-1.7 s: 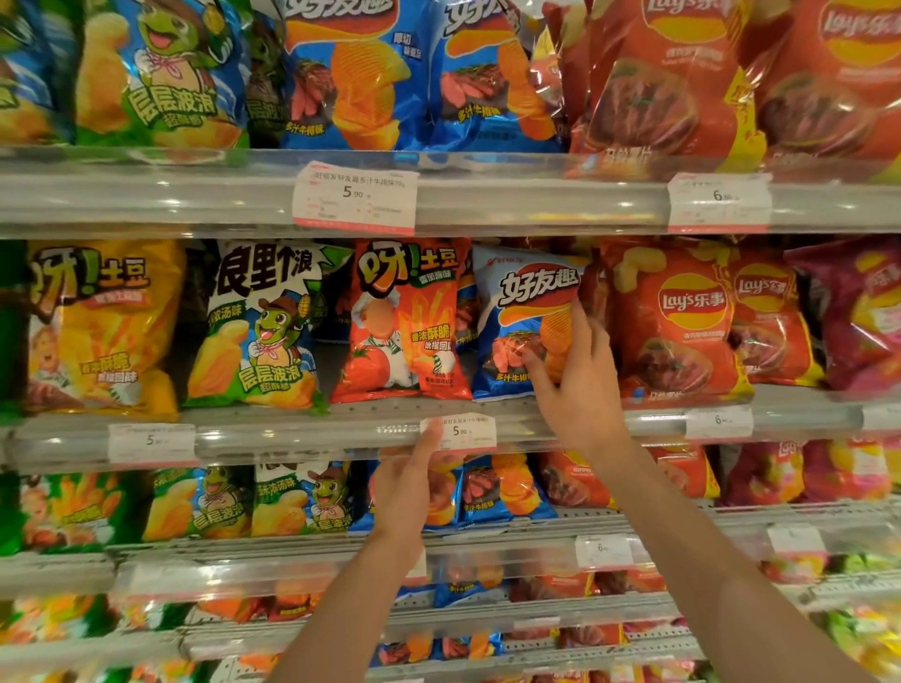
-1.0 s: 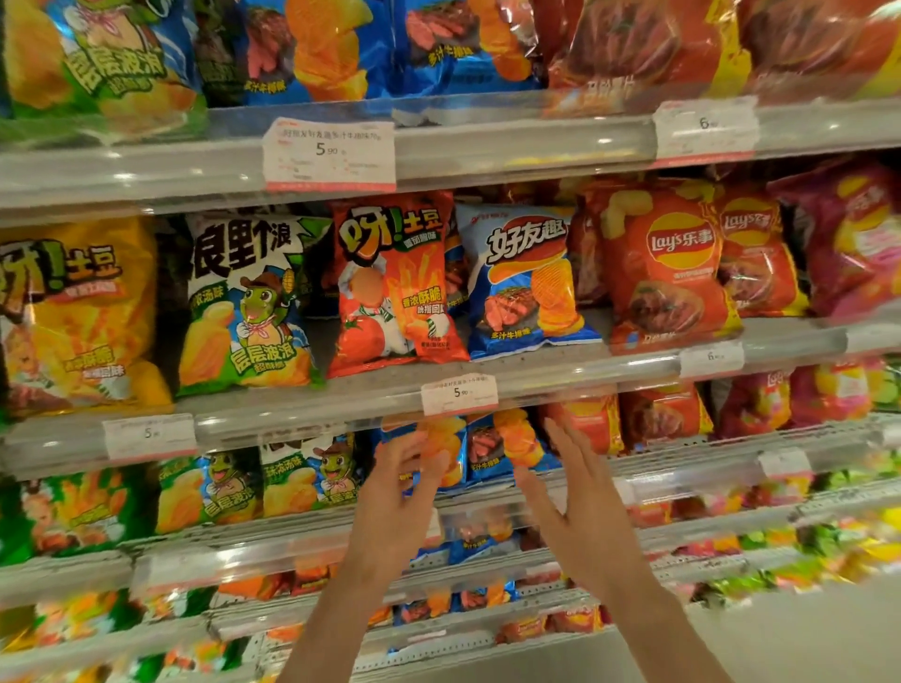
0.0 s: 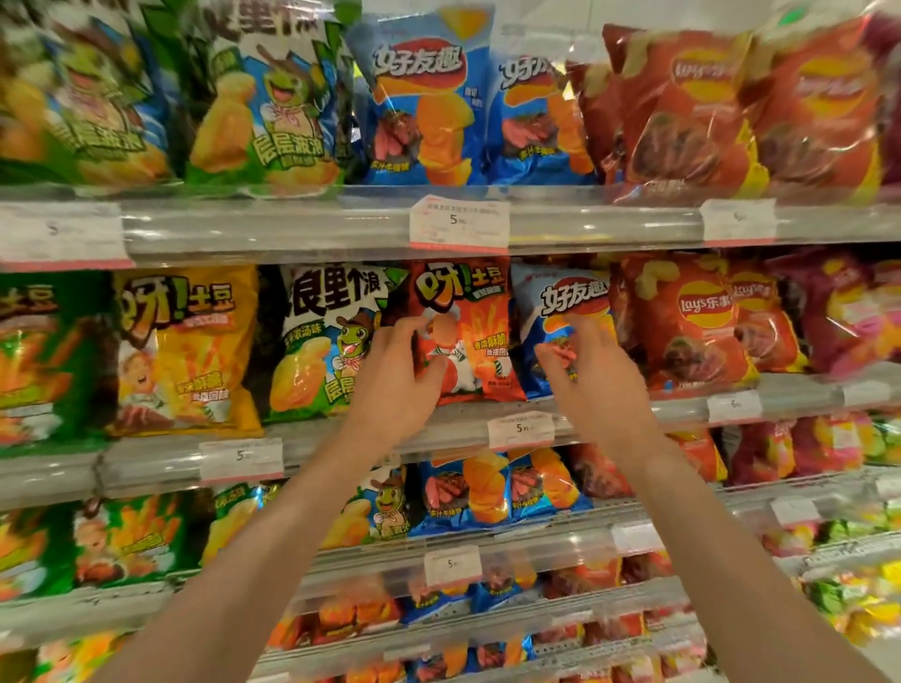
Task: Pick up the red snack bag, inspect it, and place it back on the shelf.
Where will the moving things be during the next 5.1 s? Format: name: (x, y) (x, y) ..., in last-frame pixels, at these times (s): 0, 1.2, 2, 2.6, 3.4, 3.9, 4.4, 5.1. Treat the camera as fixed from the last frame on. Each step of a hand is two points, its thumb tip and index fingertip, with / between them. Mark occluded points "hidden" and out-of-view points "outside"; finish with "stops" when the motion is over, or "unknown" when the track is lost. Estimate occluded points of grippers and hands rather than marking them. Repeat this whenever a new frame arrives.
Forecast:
red tomato-flavor snack bag: (466, 327) (482, 320) (431, 395) outside outside outside outside outside
left hand: (444, 355)/(427, 320) (474, 291)/(432, 263) (385, 391)/(353, 342) outside unknown
right hand: (543, 346)/(566, 318) (517, 283)/(505, 291) (456, 373)/(438, 376) outside outside outside outside outside

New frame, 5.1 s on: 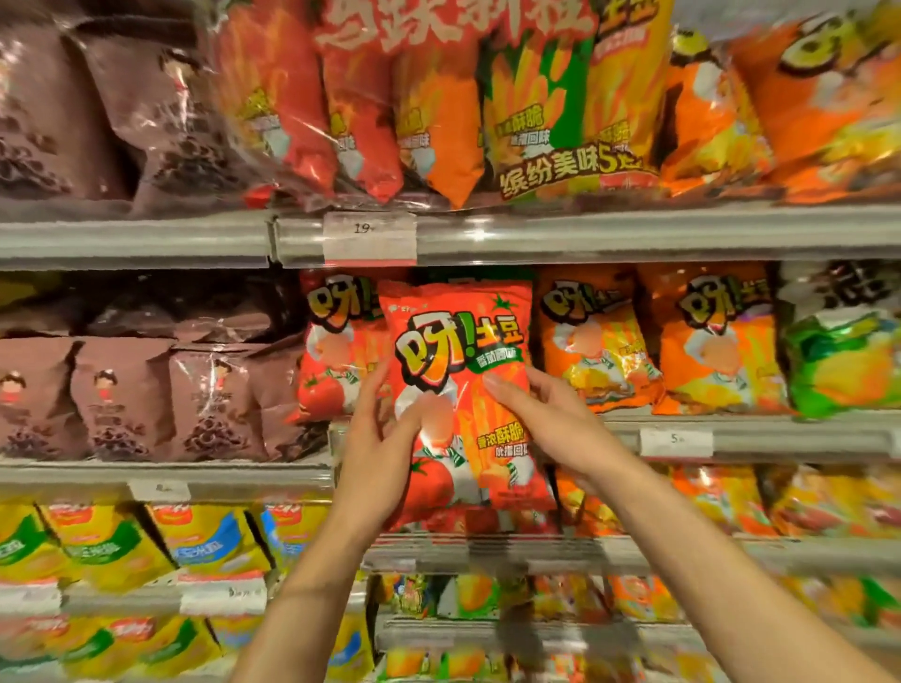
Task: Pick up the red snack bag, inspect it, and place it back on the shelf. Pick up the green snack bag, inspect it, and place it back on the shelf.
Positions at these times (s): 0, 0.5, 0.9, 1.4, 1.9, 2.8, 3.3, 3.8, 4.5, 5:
red tomato-flavor snack bag: (462, 403) (420, 385) (389, 387) (369, 386) (471, 354) (493, 341) (481, 341) stops
green potato stick snack bag: (505, 332) (505, 332) (494, 342) (492, 330) (636, 349) (641, 356) (626, 360) (581, 395) outside outside
left hand: (423, 401)/(399, 355) (379, 385)/(349, 340) (353, 383)/(323, 344) (328, 381)/(298, 343) (443, 328)/(409, 298) (488, 333)/(457, 304) (512, 359)/(494, 326) (567, 420)/(523, 363) outside outside
right hand: (487, 381)/(479, 381) (491, 351)/(507, 338) (477, 336)/(515, 336) (491, 310)/(537, 298) (655, 329)/(693, 316) (672, 348)/(703, 332) (664, 352)/(675, 344) (611, 404)/(614, 392) outside outside

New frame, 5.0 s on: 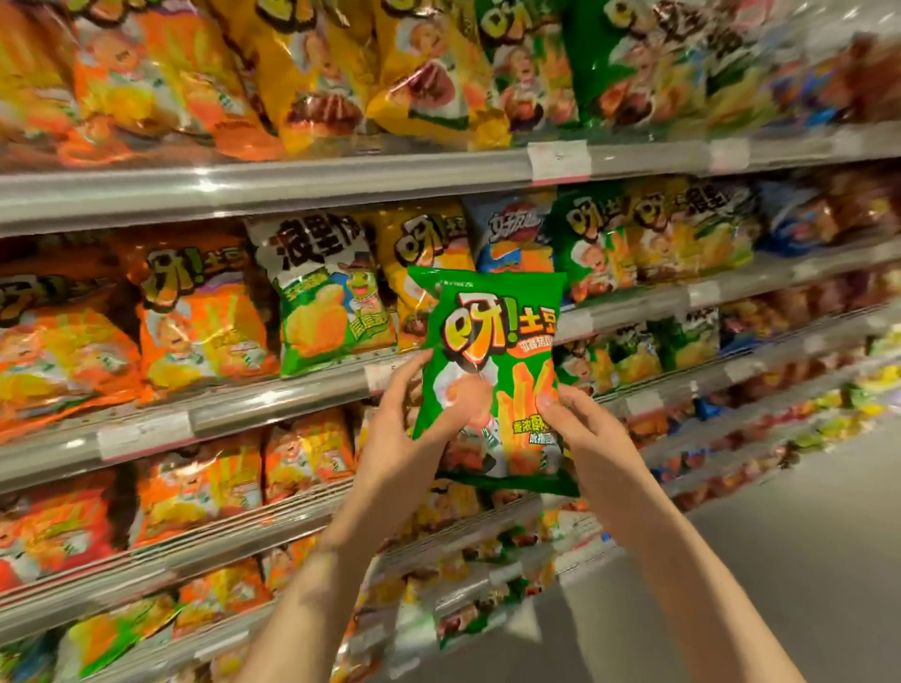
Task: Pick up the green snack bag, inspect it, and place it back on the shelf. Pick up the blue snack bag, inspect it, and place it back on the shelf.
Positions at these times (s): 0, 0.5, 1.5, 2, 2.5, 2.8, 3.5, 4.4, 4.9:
green potato stick snack bag: (494, 380) (546, 303) (565, 274) (479, 280) (465, 290) (467, 293) (514, 257) (505, 258) (505, 258)
blue chip bag with yellow corner: (512, 239) (512, 239) (512, 239) (523, 256) (510, 256) (524, 250) (637, 255) (625, 271) (651, 310)
left hand: (469, 399)/(437, 347) (534, 308)/(505, 271) (601, 270)/(552, 248) (508, 277)/(454, 258) (499, 291)/(432, 271) (496, 299)/(432, 273) (533, 243)/(481, 228) (614, 271)/(588, 248) (654, 314)/(621, 289)
right hand: (537, 384)/(529, 377) (587, 302)/(575, 303) (625, 259)/(600, 258) (540, 256)/(548, 251) (517, 255)/(541, 228) (538, 234)/(552, 207) (660, 244)/(665, 212) (645, 274)/(650, 244) (679, 307)/(680, 286)

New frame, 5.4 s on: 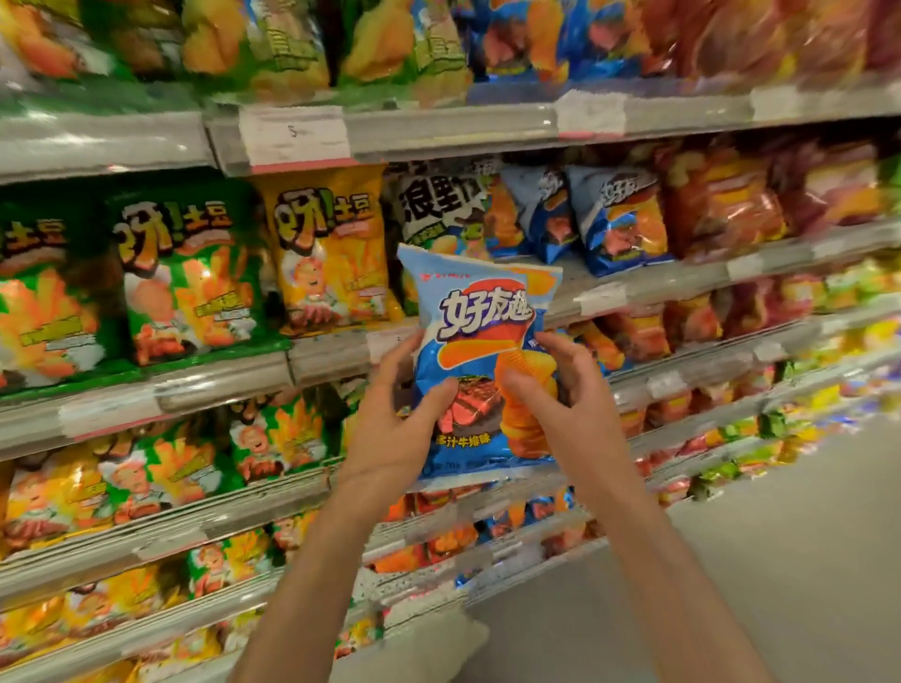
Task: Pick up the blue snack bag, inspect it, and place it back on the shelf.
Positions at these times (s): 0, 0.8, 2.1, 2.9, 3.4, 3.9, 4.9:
blue chip bag with yellow corner: (481, 366) (627, 247) (559, 228) (552, 230) (548, 230) stops
blue chip bag: (621, 218) (621, 218) (606, 230) (608, 227) (615, 224) (626, 221) (626, 221)
left hand: (450, 379)/(428, 331) (597, 258)/(581, 230) (572, 220)/(540, 185) (579, 229)/(543, 188) (579, 233)/(540, 200) (621, 317)/(588, 293) (372, 449)/(364, 415)
right hand: (509, 372)/(534, 334) (649, 247)/(663, 223) (615, 235)/(634, 192) (614, 226)/(637, 191) (624, 220)/(642, 188) (660, 311)/(654, 281) (490, 432)/(500, 407)

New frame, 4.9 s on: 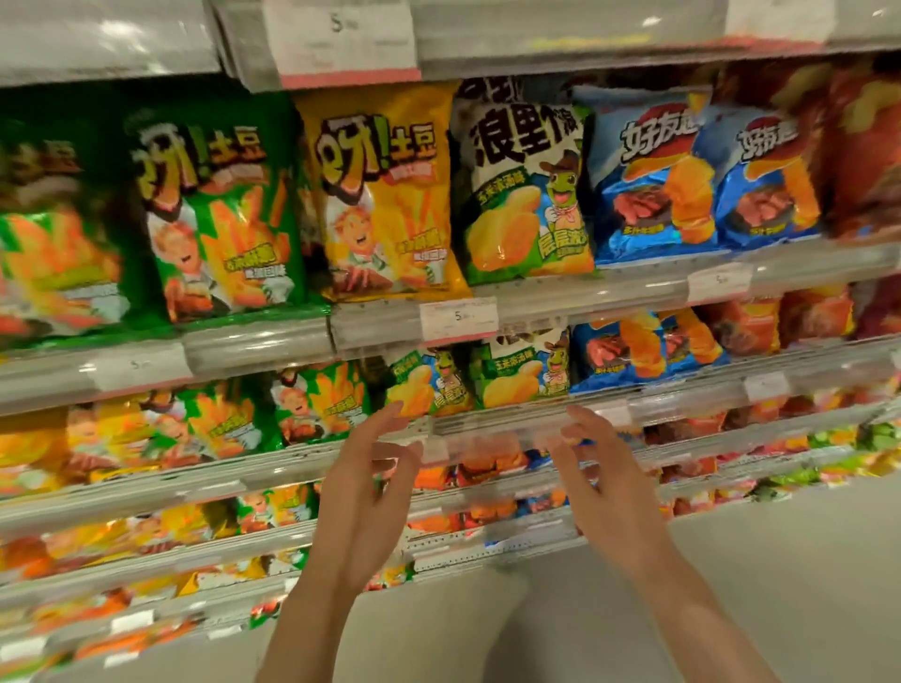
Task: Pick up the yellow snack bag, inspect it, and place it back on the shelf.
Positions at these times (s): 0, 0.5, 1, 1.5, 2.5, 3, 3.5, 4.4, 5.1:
yellow potato stick snack bag: (383, 193) (383, 193) (393, 206) (407, 196) (373, 321) outside outside outside outside
left hand: (413, 444)/(407, 404) (356, 336)/(339, 297) (373, 227)/(321, 169) (375, 190)/(330, 134) (341, 335)/(272, 257) outside outside outside outside
right hand: (555, 442)/(568, 406) (488, 340)/(510, 288) (411, 234)/(441, 163) (410, 207)/(443, 126) (421, 360)/(421, 256) outside outside outside outside

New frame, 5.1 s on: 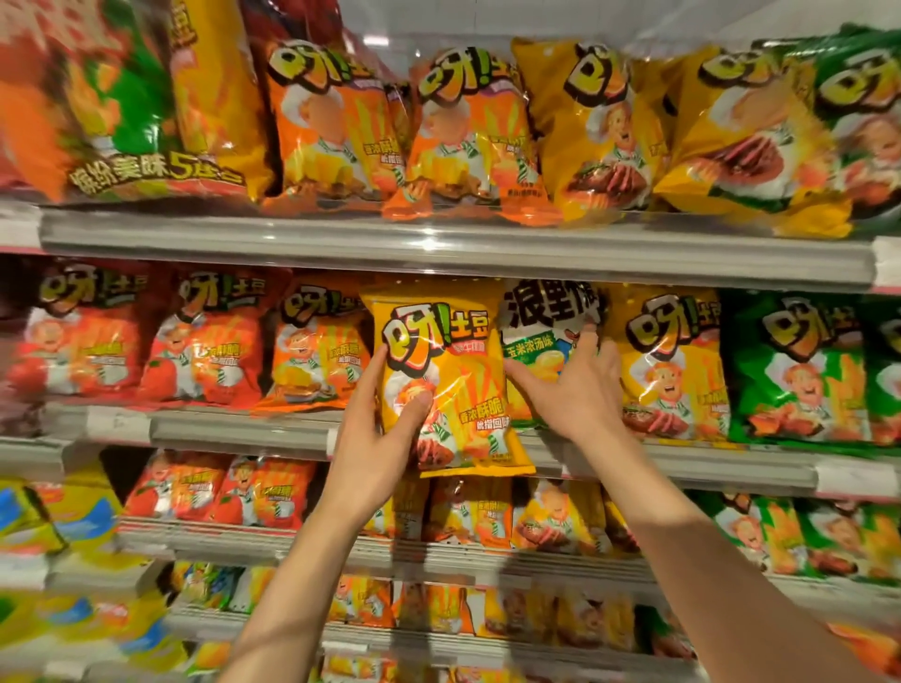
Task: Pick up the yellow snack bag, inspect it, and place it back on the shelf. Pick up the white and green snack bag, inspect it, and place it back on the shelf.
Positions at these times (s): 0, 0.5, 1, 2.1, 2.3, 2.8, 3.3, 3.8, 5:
yellow potato stick snack bag: (446, 377) (395, 381) (412, 386) (545, 355) (532, 339) (532, 339) (532, 339) (532, 339) hidden
white and green snack bag: (549, 345) (538, 344) (536, 362) (688, 393) (630, 413) (573, 443) (583, 533) (888, 585) outside
left hand: (429, 386)/(386, 335) (373, 394)/(325, 342) (391, 400)/(345, 349) (542, 376)/(538, 348) (586, 371)/(581, 368) (562, 438)/(529, 397) (555, 547)/(546, 484) (863, 597)/(818, 523) outside
right hand: (506, 358)/(586, 325) (518, 333)/(587, 307) (510, 371)/(579, 312) (668, 402)/(756, 346) (622, 425)/(685, 357) (603, 444)/(594, 426) (618, 552)/(600, 528) outside outside

